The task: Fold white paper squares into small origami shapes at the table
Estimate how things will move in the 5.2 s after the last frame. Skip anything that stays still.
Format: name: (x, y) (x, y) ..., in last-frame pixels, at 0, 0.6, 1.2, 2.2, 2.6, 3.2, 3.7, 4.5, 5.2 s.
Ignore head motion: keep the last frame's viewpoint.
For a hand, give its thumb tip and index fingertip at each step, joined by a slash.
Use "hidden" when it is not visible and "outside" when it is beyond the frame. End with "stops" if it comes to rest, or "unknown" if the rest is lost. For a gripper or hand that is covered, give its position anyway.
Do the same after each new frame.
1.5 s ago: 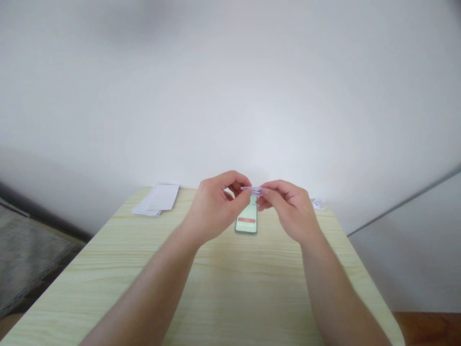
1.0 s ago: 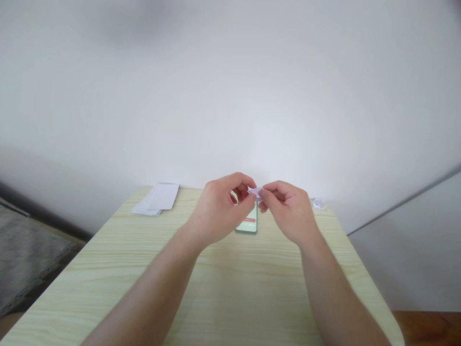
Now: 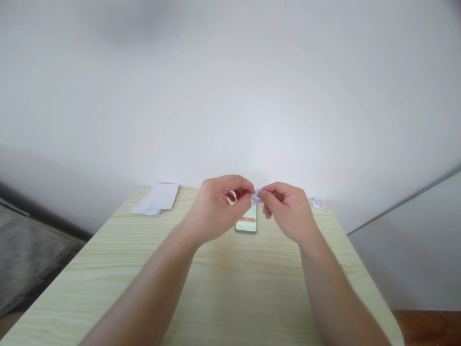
small folded white origami piece: (256, 197) (256, 198) (256, 203) (307, 210) (320, 212) stops
white paper square: hidden hidden hidden hidden hidden hidden hidden (164, 204) (170, 193)
left hand: (248, 197)/(256, 199) (247, 198)/(253, 200) (250, 204)/(252, 208) (227, 203)/(223, 206) (178, 209)/(175, 199) (168, 212)/(165, 206) (169, 208)/(165, 207) (174, 205)/(166, 205) (168, 202)/(167, 201)

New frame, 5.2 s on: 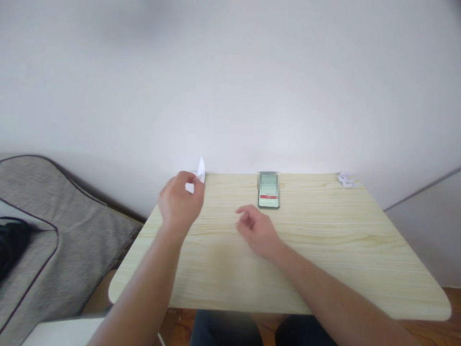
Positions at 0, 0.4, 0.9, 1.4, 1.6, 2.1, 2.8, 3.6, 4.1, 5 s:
white paper square: (199, 174) (262, 211) (270, 215) (270, 214) (271, 216) (271, 217) (270, 218) (266, 219) (262, 213) (262, 206)
left hand: (199, 182)/(198, 181) (261, 205)/(259, 203) (262, 211)/(262, 201) (265, 214)/(264, 219) (265, 214)/(263, 220) (265, 215)/(266, 220) (264, 213)/(266, 220) (259, 212)/(259, 219) (255, 207)/(254, 215) (263, 208)/(263, 209)
right hand: (241, 224)/(240, 213) (264, 216)/(261, 197) (271, 215)/(269, 209) (271, 217)/(274, 211) (274, 211)/(272, 212) (274, 209)/(270, 219) (272, 210)/(273, 222) (269, 213)/(274, 221) (268, 215)/(269, 225) (271, 211)/(272, 216)

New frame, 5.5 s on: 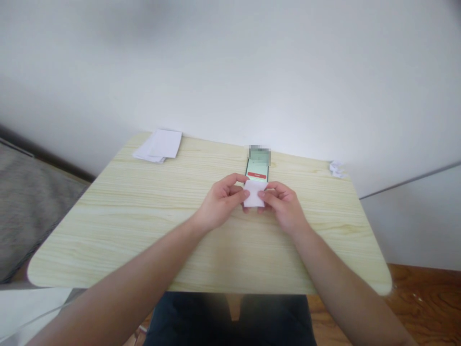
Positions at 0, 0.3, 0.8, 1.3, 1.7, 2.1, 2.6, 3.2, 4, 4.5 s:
left hand: (252, 193)/(252, 186) (250, 195)/(254, 194) (246, 191)/(252, 190) (254, 195)/(252, 192) (251, 192)/(250, 190) (251, 191)/(253, 189) (253, 192)/(259, 188) (256, 195)/(259, 197) (257, 195)/(259, 200) (257, 197)/(259, 201)
right hand: (260, 195)/(261, 190) (265, 194)/(262, 191) (261, 194)/(257, 195) (255, 200)/(257, 202) (260, 196)/(261, 193) (262, 193)/(263, 193) (262, 194)/(259, 194) (260, 194)/(263, 191) (261, 195)/(261, 194) (261, 196)/(261, 196)

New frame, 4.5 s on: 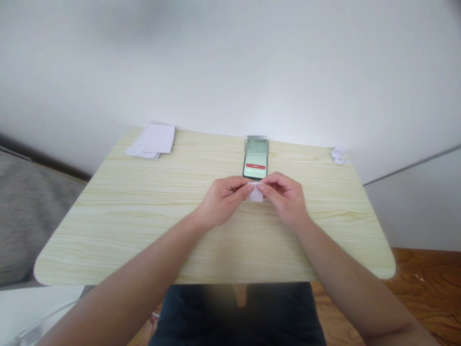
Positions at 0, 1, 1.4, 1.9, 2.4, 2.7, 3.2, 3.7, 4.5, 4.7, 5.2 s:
white paper square: (255, 192) (256, 193) (257, 189) (255, 189) (258, 184) (258, 185) (254, 186) (255, 185) (255, 183) (255, 182) (248, 192)
left hand: (255, 187)/(258, 192) (251, 184)/(245, 197) (255, 186)/(245, 200) (254, 186)/(243, 200) (254, 185)/(245, 199) (255, 187)/(247, 198) (250, 185)/(248, 179) (250, 187)/(248, 178) (249, 188)/(248, 178) (248, 188)/(247, 181) (240, 199)/(245, 197)
right hand: (260, 186)/(260, 187) (263, 184)/(264, 185) (263, 182)/(264, 182) (261, 183)/(262, 189) (264, 182)/(262, 184) (263, 182)/(264, 187) (257, 188)/(261, 177) (257, 190)/(261, 177) (254, 192)/(255, 174) (256, 191)/(257, 171) (257, 199)/(252, 199)

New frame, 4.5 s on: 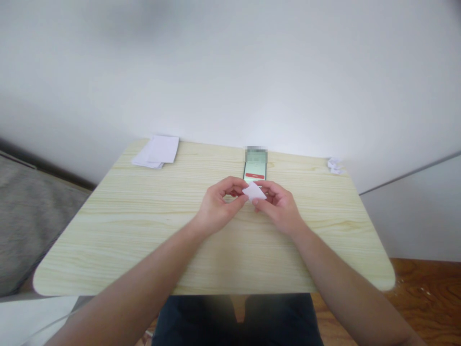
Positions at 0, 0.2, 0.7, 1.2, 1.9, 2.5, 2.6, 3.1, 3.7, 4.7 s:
white paper square: (254, 192) (254, 191) (247, 201) (246, 218) (243, 220) (242, 219) (241, 219) (243, 220) (242, 229) (245, 232)
left hand: (249, 198)/(247, 188) (247, 197)/(246, 190) (240, 208)/(245, 206) (233, 242)/(247, 231) (235, 245)/(247, 235) (235, 245)/(247, 234) (235, 245)/(247, 233) (237, 246)/(248, 235) (238, 258)/(246, 244) (234, 250)/(245, 239)
right hand: (253, 202)/(254, 184) (255, 200)/(256, 181) (256, 208)/(251, 208) (255, 227)/(249, 233) (255, 225)/(250, 225) (251, 221)/(252, 222) (251, 221)/(252, 222) (254, 223)/(256, 222) (252, 235)/(255, 226) (253, 238)/(247, 234)

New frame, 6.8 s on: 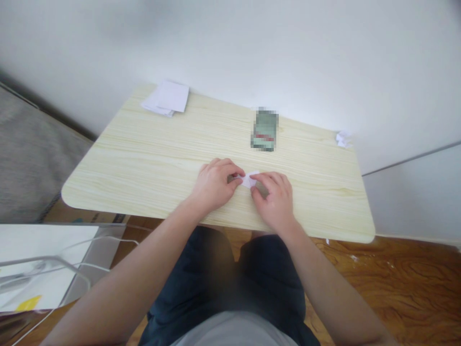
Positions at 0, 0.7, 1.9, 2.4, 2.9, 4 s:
white paper square: (249, 180) (246, 177) (306, 66) (305, 73) (311, 48) (311, 51)
left hand: (240, 179)/(244, 177) (237, 181)/(245, 171) (310, 70)/(311, 60) (310, 75)/(300, 69) (315, 46)/(307, 35) (307, 40)/(287, 71)
right hand: (256, 187)/(251, 179) (253, 184)/(253, 179) (306, 68)/(304, 71) (312, 66)/(304, 83) (318, 55)/(308, 87) (319, 55)/(307, 82)

